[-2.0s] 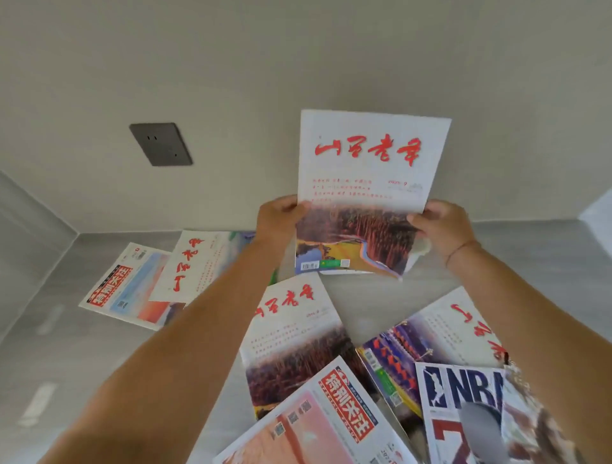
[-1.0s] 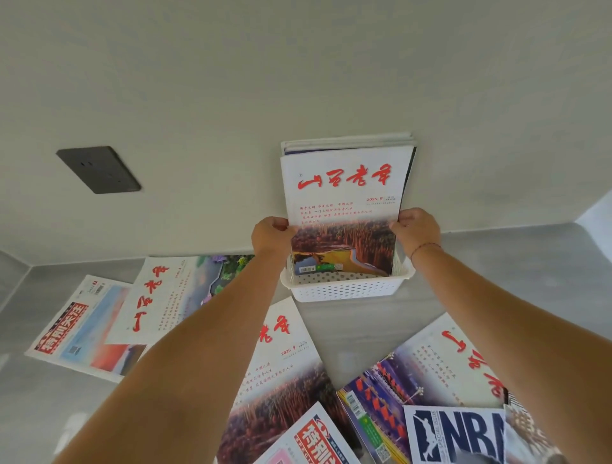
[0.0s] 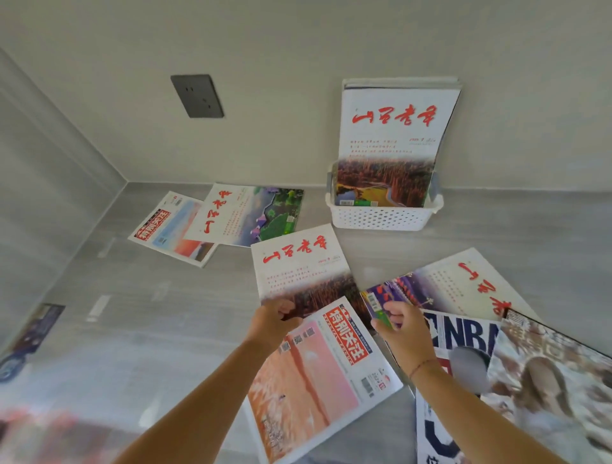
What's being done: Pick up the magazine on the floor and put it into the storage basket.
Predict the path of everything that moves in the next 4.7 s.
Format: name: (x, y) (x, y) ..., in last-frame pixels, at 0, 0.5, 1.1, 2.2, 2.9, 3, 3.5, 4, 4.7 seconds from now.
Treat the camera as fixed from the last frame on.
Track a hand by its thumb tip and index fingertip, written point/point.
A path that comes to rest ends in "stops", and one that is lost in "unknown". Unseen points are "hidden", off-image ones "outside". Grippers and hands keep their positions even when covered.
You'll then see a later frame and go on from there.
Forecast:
small magazine with pink-orange field cover: (311, 378) (320, 368) (322, 361) (399, 131) (392, 146) (395, 144) (376, 159) stops
white magazine with autumn forest cover: (306, 277) (306, 277) (306, 277) (306, 277) (306, 277) (306, 277) (306, 277) (305, 294) (303, 264)
left hand: (300, 321)/(294, 309) (291, 343)/(290, 328) (289, 349)/(295, 335) (355, 144)/(355, 140) (345, 159)/(338, 163) (342, 162)/(336, 166) (284, 254)/(275, 254) (268, 289)/(269, 293) (264, 260)/(269, 259)
right hand: (372, 317)/(381, 305) (366, 407)/(389, 395) (349, 396)/(363, 391) (437, 147)/(434, 143) (419, 170)/(425, 163) (416, 171)/(428, 163) (358, 251)/(369, 238) (335, 285)/(343, 274) (342, 267)/(341, 257)

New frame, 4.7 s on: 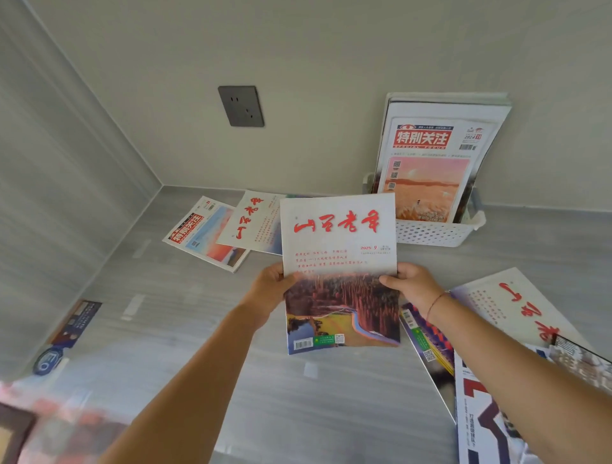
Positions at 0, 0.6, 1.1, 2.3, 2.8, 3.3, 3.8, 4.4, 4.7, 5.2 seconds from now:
white magazine with autumn forest cover: (341, 275) (443, 129) (433, 168) (450, 114) stops
black-edged magazine with girl on cover: (583, 368) (583, 368) (583, 368) (583, 368) (587, 441) (589, 441) (581, 337) (463, 142) (427, 151) (416, 179)
left hand: (302, 269)/(306, 268) (388, 137)/(386, 138) (387, 173)/(378, 174) (407, 244)/(399, 234) (505, 373)/(502, 358) (568, 423)/(567, 417) (540, 329)/(545, 322) (418, 158)/(417, 165) (387, 166)/(390, 173) (380, 184)/(378, 183)
right hand: (379, 280)/(377, 270) (482, 148)/(483, 139) (469, 183)/(469, 181) (529, 283)/(541, 270) outside outside outside (519, 173)/(511, 170) (474, 171)/(464, 169) (449, 188)/(451, 188)

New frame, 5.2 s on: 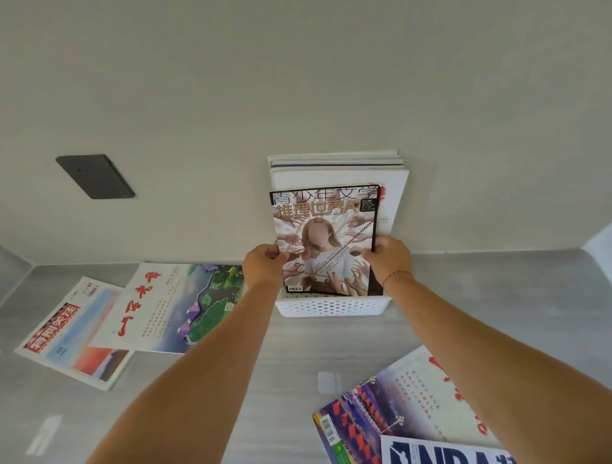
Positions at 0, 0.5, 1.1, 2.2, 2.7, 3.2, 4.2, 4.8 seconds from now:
black-edged magazine with girl on cover: (325, 242) (326, 244) (323, 279) (323, 279) (323, 279) (323, 279) (323, 279) hidden
NBA magazine: (445, 453) (445, 453) (445, 453) outside outside (408, 410) (318, 210) (334, 238)
left hand: (285, 251)/(282, 250) (287, 253)/(281, 254) (339, 390)/(326, 373) outside outside (337, 405)/(346, 390) (269, 231)/(270, 230) (278, 241)/(286, 250)
right hand: (361, 250)/(364, 249) (357, 249)/(374, 242) (457, 405)/(469, 391) outside outside (479, 448)/(473, 451) (378, 225)/(372, 228) (378, 234)/(383, 217)

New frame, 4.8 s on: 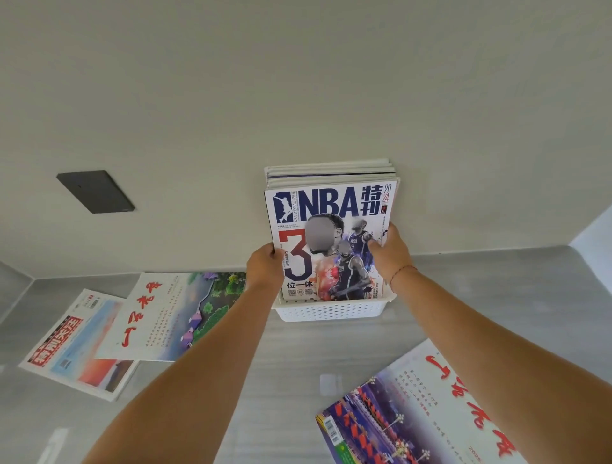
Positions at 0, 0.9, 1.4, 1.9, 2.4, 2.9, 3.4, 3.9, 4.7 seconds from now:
white magazine with purple lantern cover: (416, 421) (416, 421) (405, 403) (417, 376) (378, 236) (330, 218) (332, 240) (340, 238) (362, 232)
left hand: (277, 249)/(285, 257) (297, 301)/(286, 287) (377, 409)/(370, 388) (383, 397)/(392, 400) (318, 285)/(326, 280) (275, 255)/(280, 246) (274, 255)/(283, 248) (246, 281)/(243, 277) (154, 351)/(158, 348)
right hand: (373, 239)/(377, 222) (421, 307)/(438, 283) outside outside/(496, 463) (448, 310)/(440, 303) (383, 243)/(379, 244) (377, 250)/(387, 238) (370, 263)/(380, 246) (209, 374)/(215, 341)

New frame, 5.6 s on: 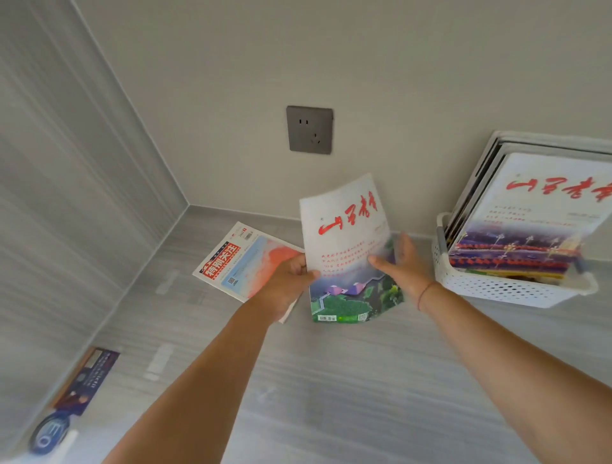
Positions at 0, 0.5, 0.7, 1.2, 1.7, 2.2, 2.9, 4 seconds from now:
white magazine with green landscape cover: (349, 254) (375, 252) (443, 214) (541, 200) (516, 228) (519, 227) (476, 243) (476, 243)
small magazine with blue and red cover: (251, 268) (251, 268) (251, 268) (251, 268) (251, 268) (251, 268) (262, 270) (288, 242)
left hand: (320, 273)/(328, 258) (325, 269)/(333, 257) (383, 231)/(388, 217) (483, 213)/(486, 204) (474, 225)/(458, 216) (456, 227)/(440, 221) (238, 288)/(225, 290) (256, 263)/(263, 242)
right hand: (365, 259)/(385, 236) (422, 274)/(417, 271) (497, 242)/(492, 230) (604, 227)/(597, 218) (579, 244)/(592, 231) (574, 239)/(600, 223) (313, 257)/(325, 236) (304, 250)/(319, 238)

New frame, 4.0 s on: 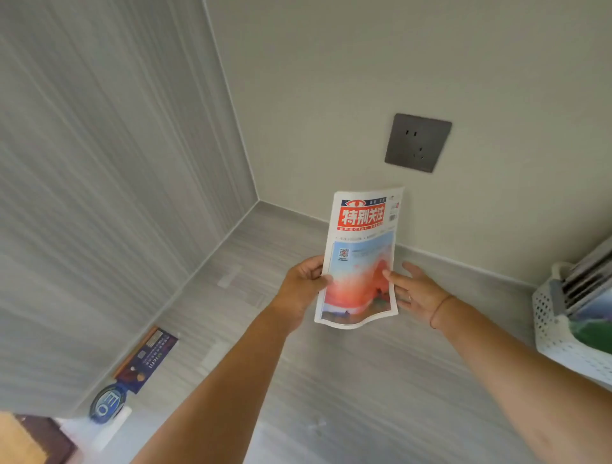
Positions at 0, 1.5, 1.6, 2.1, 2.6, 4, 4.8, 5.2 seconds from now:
white magazine with green landscape cover: (593, 316) (593, 316) (593, 316) outside outside hidden hidden hidden
small magazine with blue and red cover: (361, 260) outside outside outside outside hidden hidden outside
white perforated storage basket: (569, 344) (569, 344) (569, 344) (607, 376) (603, 378) outside outside outside
left hand: (329, 280)/(340, 259) outside outside/(594, 285) outside/(590, 263) outside/(604, 269) unknown
right hand: (380, 274)/(395, 262) outside outside outside outside unknown

